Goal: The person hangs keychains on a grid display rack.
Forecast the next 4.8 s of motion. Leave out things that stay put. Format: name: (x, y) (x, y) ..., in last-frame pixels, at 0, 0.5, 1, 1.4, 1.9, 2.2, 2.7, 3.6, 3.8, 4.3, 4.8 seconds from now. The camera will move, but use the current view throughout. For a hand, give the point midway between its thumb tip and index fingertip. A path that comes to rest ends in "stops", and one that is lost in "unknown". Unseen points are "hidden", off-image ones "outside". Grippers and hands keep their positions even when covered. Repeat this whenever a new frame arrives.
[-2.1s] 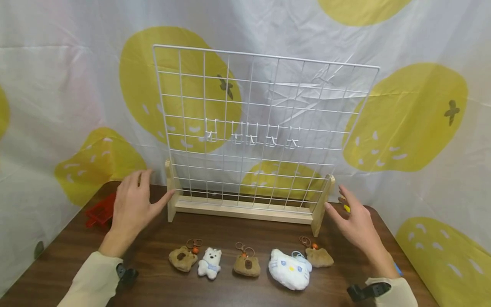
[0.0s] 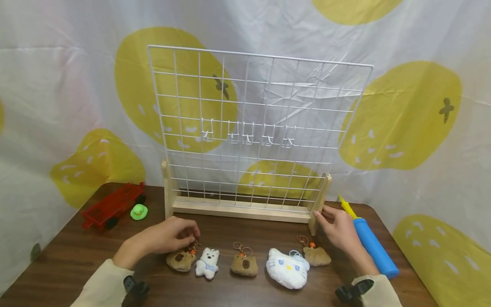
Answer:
brown capybara plush keychain: (181, 259) (182, 259) (193, 244) (196, 203) (199, 167) (207, 160) stops
small white bear plush keychain: (207, 263) (207, 263) (207, 263) (207, 263) (207, 263) (207, 263) (207, 263) (207, 263) (204, 268) (200, 262) (211, 232)
left hand: (203, 236) (203, 236) (208, 219) (208, 177) (205, 139) (206, 140) (204, 162) (220, 242) (219, 249) (216, 249) (227, 219)

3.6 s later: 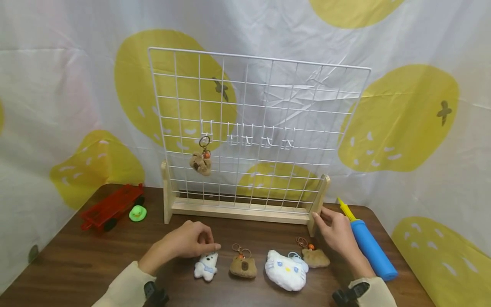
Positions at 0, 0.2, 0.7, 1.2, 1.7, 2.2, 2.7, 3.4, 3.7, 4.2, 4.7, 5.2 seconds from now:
small white bear plush keychain: (206, 267) (203, 270) (199, 263) (210, 233) (236, 189) (236, 168) (236, 169) (229, 159) stops
left hand: (219, 243) (218, 250) (216, 251) (226, 220) (239, 171) (237, 148) (237, 150) (245, 189) (244, 224) (243, 242) (241, 244) (238, 240)

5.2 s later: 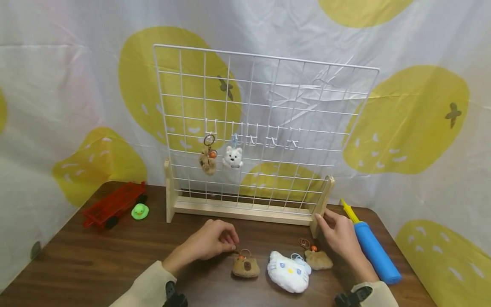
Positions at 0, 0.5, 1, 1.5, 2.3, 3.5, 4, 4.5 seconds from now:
brown capybara plush keychain: (245, 267) (246, 267) (256, 246) (245, 203) (249, 173) (248, 169) stops
left hand: (240, 240) (249, 235) (257, 221) (250, 174) (252, 146) (295, 242) (295, 248) (284, 248)

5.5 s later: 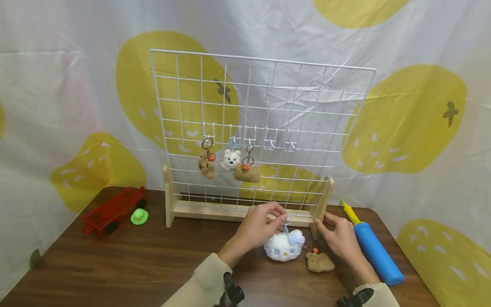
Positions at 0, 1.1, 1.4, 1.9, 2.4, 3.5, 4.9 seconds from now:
white Hello Kitty plush keychain: (284, 245) (278, 224) (270, 215) (270, 184) (271, 178) (267, 176) (267, 176)
left hand: (288, 214) (284, 190) (277, 180) (277, 152) (275, 148) (281, 174) (303, 249)

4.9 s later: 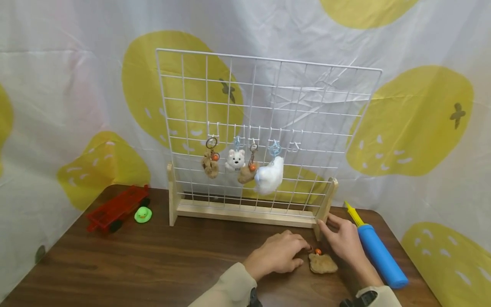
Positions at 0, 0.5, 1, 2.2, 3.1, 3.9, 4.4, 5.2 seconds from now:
brown capybara plush keychain: (323, 263) (320, 263) (317, 261) (306, 259) (302, 257) (303, 256) (297, 247) (298, 231)
left hand: (306, 250) (295, 255) (293, 258) (297, 241) (284, 242) (283, 247) (291, 229) (299, 208)

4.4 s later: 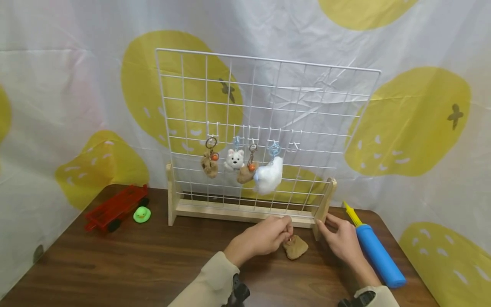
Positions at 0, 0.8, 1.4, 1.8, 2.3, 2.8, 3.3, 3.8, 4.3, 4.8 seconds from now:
brown capybara plush keychain: (295, 247) (297, 231) (287, 219) (292, 208) (292, 179) (295, 176) (297, 175) (298, 177) (292, 174) (288, 177)
left hand: (290, 229) (298, 208) (302, 192) (299, 176) (301, 154) (301, 148) (298, 145) (299, 146) (292, 151) (282, 153)

